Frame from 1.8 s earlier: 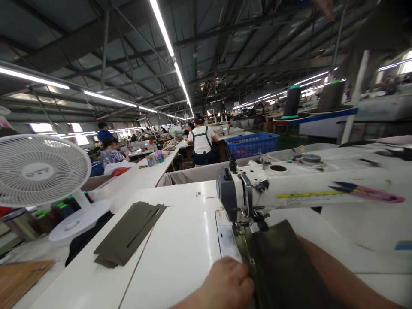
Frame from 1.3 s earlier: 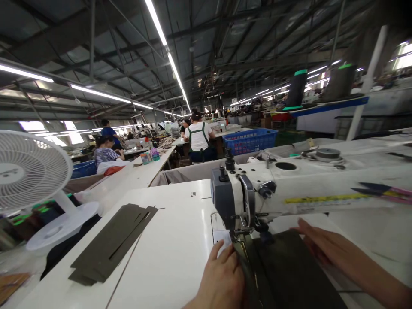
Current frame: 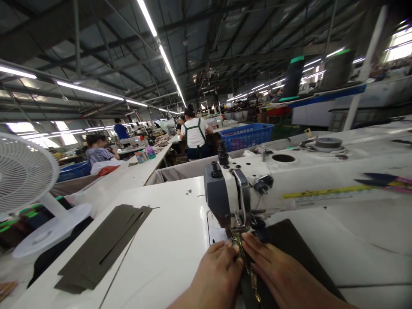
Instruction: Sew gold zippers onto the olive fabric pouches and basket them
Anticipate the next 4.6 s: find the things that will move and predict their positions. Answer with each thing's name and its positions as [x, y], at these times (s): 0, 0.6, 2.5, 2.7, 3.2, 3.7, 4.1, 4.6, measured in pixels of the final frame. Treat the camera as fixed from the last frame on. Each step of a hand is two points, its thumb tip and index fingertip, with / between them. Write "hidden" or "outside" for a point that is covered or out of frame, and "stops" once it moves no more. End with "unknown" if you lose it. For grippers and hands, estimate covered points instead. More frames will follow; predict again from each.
olive fabric pouch with gold zipper: [280, 264] [282, 265] [271, 260] [272, 261] [280, 256] [276, 251] [277, 249] [273, 245]
left hand: [244, 271]/[248, 266] [247, 290]/[249, 288] [244, 264]/[246, 258] [244, 270]/[246, 264] [245, 272]/[248, 276] [241, 265]/[244, 267] [241, 272]/[247, 272] [240, 257]/[244, 259]
right hand: [259, 265]/[238, 247] [266, 289]/[251, 264] unknown

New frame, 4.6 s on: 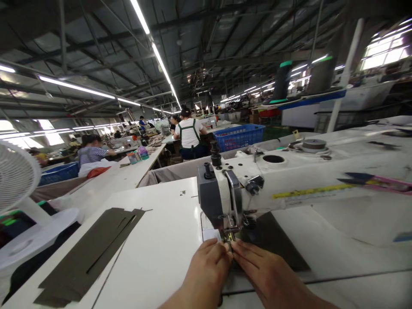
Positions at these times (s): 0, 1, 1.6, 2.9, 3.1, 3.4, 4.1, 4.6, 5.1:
olive fabric pouch with gold zipper: [264, 244] [257, 241] [258, 238] [286, 272] [273, 271] [277, 268] [282, 261] [283, 264] [279, 258]
left hand: [233, 258]/[237, 259] [231, 249]/[228, 249] [228, 249]/[226, 253] [213, 247]/[231, 272] [225, 281]/[228, 305] unknown
right hand: [251, 264]/[229, 254] [243, 246]/[232, 250] [245, 243]/[231, 246] unknown

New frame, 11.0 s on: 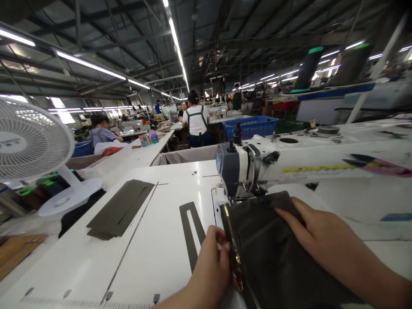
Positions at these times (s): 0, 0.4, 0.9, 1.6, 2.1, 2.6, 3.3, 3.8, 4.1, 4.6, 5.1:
olive fabric pouch with gold zipper: [274, 253] [276, 261] [283, 262] [271, 257] [276, 254] [276, 252] [291, 263] [289, 248] [289, 243] [289, 238] [290, 245]
olive slotted fabric strip: [192, 233] [192, 233] [192, 233] [192, 233] [192, 233] [214, 259] [252, 265] [253, 249] [249, 243] [245, 234] [243, 238]
left hand: [230, 243]/[228, 242] outside/[236, 228] outside/[238, 223] outside/[238, 223] outside/[237, 277] [206, 288]/[218, 271] [243, 251]/[248, 240] [244, 248]/[248, 238] [240, 245]/[245, 236] unknown
right hand: [280, 212]/[279, 210] [273, 216]/[274, 229] [288, 239]/[297, 230] [275, 260]/[276, 218] [250, 261]/[238, 233] [252, 250]/[237, 226] [268, 261]/[247, 234] [270, 262]/[247, 232] [268, 251]/[245, 226] [249, 237]/[240, 220] [254, 237]/[245, 221]

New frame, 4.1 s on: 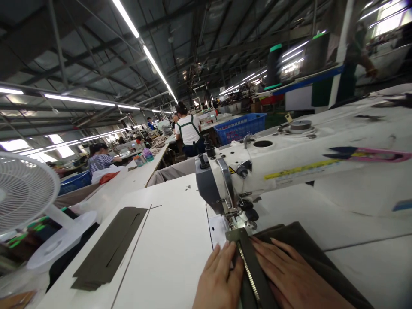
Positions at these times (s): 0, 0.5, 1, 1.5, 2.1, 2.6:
olive fabric pouch with gold zipper: [293, 264] [292, 256] [297, 263] [287, 263] [272, 235] [277, 240]
olive slotted fabric strip: [249, 270] [244, 258] [244, 262] [249, 270] [245, 242] [247, 247]
right hand: [271, 278]/[239, 250] [246, 264]/[235, 241] [252, 262]/[241, 241] [270, 283]/[241, 255] [261, 253]/[237, 238] [262, 257]/[240, 238]

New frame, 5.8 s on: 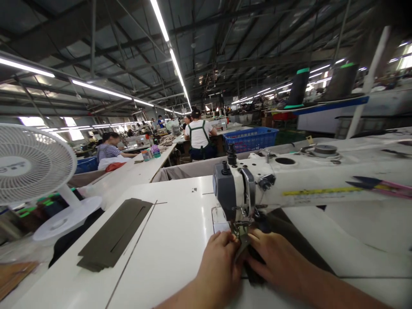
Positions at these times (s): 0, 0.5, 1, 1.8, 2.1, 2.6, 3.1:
olive fabric pouch with gold zipper: [283, 247] [281, 252] [286, 249] [287, 245] [284, 239] [279, 233] [277, 231]
olive slotted fabric strip: [250, 253] [255, 257] [258, 256] [254, 251] [251, 243] [246, 238] [244, 235]
left hand: [241, 259]/[248, 252] [248, 260]/[252, 254] [248, 258]/[253, 258] [246, 263]/[252, 266] [245, 249]/[247, 250] [241, 248]/[244, 246] [240, 237]/[238, 243]
right hand: [252, 253]/[246, 250] [253, 237]/[253, 245] [253, 224]/[256, 235] [269, 272]/[247, 264] [263, 257]/[243, 252] [262, 250]/[245, 247] [256, 241]/[246, 242]

